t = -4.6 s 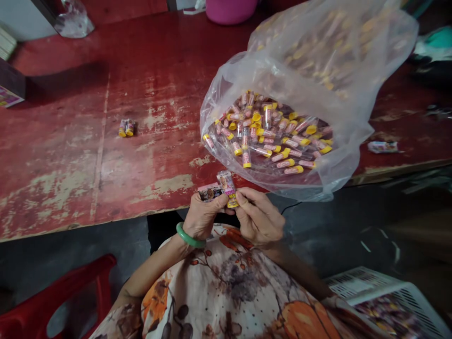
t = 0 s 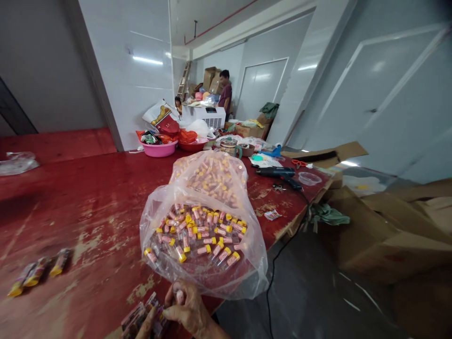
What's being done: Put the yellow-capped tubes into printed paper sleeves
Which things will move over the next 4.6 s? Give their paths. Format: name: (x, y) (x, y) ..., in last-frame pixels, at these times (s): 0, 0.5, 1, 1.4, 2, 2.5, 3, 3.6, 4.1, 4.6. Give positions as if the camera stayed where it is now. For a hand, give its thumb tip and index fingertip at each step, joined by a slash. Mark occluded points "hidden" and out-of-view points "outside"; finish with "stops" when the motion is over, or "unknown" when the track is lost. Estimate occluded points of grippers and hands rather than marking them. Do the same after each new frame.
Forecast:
stack of printed paper sleeves: hidden hidden (135, 326) (122, 324) (131, 315) (145, 314) (137, 316) (141, 318) (141, 315) (139, 323)
yellow-capped pink tube: (180, 297) (178, 298) (177, 301) (175, 307) (168, 318) (174, 300) (183, 300) (171, 324) (168, 321) (162, 325)
right hand: (166, 317)/(170, 308) (168, 320)/(169, 309) (165, 317)/(169, 309) (172, 312)/(166, 295) (169, 325)/(167, 313) (170, 308)/(180, 297) (179, 308)/(182, 297) (174, 328)/(164, 330) (175, 322)/(170, 309) outside/(164, 319)

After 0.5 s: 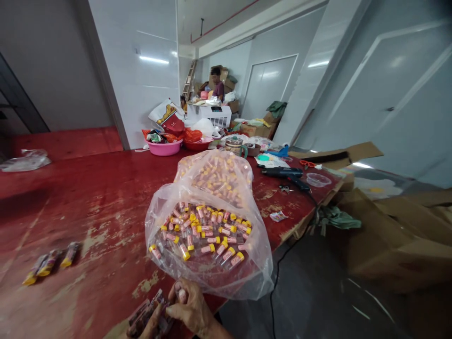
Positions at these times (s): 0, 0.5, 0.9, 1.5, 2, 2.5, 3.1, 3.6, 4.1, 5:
stack of printed paper sleeves: hidden (140, 320) (128, 316) (136, 308) (149, 308) (142, 310) (146, 312) (145, 309) (144, 317) (142, 334)
yellow-capped pink tube: (182, 295) (182, 297) (182, 303) (176, 313) (180, 296) (190, 296) (177, 320) (173, 315) (170, 318) (159, 314)
right hand: (171, 315)/(172, 305) (169, 312)/(173, 305) (176, 308)/(170, 292) (173, 320)/(171, 308) (174, 304)/(184, 294) (182, 304)/(186, 294) (178, 324)/(168, 325) (179, 317)/(174, 305) (176, 334)/(168, 314) (173, 330)/(160, 322)

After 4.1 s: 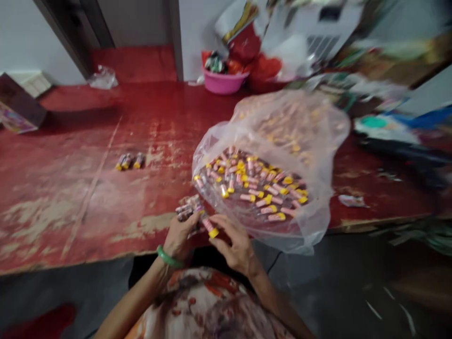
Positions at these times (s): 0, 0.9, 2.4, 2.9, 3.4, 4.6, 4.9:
stack of printed paper sleeves: (187, 216) (186, 225) (149, 172) (138, 159) (156, 167) (154, 170) (153, 171)
yellow-capped pink tube: (208, 225) (200, 219) (148, 168) (145, 164) (142, 161) stops
right hand: (211, 236)/(207, 222) (209, 233)/(201, 224) (205, 224)/(202, 223) (206, 226)/(198, 228) (183, 201)/(180, 199) (168, 179)/(167, 175) (167, 179)/(167, 175)

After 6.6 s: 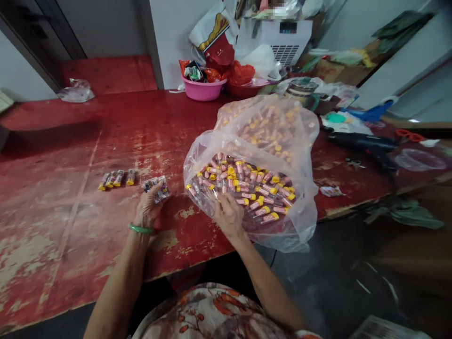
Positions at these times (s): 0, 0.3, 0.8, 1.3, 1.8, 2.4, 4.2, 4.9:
stack of printed paper sleeves: (155, 187) (169, 200) (169, 226) (168, 235) (153, 240) (157, 237) (162, 250) (156, 250)
yellow-capped pink tube: hidden hidden (222, 226) (199, 225) (194, 246) (182, 245) (179, 240) (174, 239)
left hand: (163, 183)/(160, 181) (176, 196)/(172, 195) (181, 221)/(176, 217) (182, 231)/(180, 224) (162, 224)/(159, 230) (163, 221)/(163, 228) (179, 245)/(177, 240) (171, 253)/(176, 245)
right hand: (214, 200)/(211, 202) (211, 201)/(213, 196) (226, 209)/(220, 211) (186, 234)/(195, 227) (193, 248)/(190, 243) (183, 249)/(179, 245) (190, 249)/(181, 248) (187, 254)/(179, 252)

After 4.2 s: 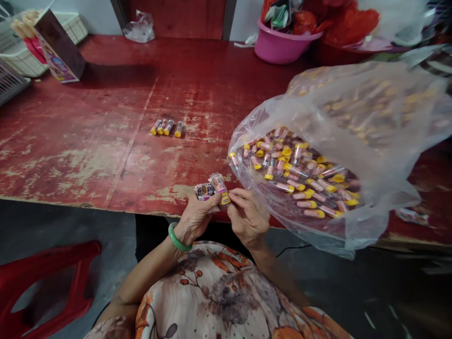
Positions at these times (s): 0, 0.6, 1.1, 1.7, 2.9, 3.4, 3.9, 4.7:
stack of printed paper sleeves: (205, 192) (202, 190) (190, 152) (183, 128) (181, 182) (173, 184) (176, 181) (189, 182)
yellow-capped pink tube: (221, 190) (219, 187) hidden hidden (191, 134) stops
yellow-capped pink tube: hidden hidden hidden hidden hidden (202, 183) (213, 189) (222, 193)
right hand: (232, 201)/(226, 196) (228, 204)/(224, 198) (243, 183)/(238, 184) (233, 164)/(230, 156) unknown

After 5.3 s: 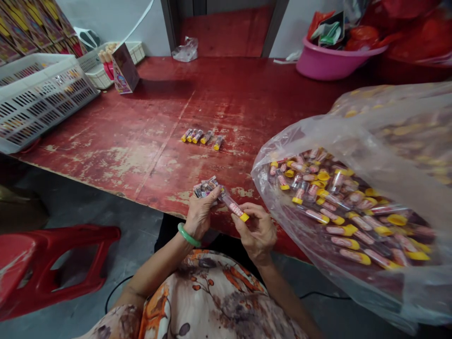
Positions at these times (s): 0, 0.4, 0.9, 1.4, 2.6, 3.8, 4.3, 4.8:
stack of printed paper sleeves: (206, 189) (208, 190) (208, 189) (213, 188) (217, 196) (230, 194) (226, 197) hidden
yellow-capped pink tube: (235, 207) (235, 207) (234, 206) (238, 207) (248, 221) (272, 222) (254, 219) (264, 218)
left hand: (223, 187)/(216, 189) (223, 186)/(216, 191) (224, 187)/(218, 192) (232, 190)/(224, 193) (233, 191)/(232, 197) (249, 196)/(239, 195) (247, 196)/(237, 197) unknown
right hand: (234, 216)/(243, 213) (234, 215)/(243, 211) (235, 214)/(240, 211) (240, 212)/(242, 208) (248, 208)/(247, 211) (271, 225)/(270, 217) (259, 226)/(261, 219) (257, 224)/(258, 225)

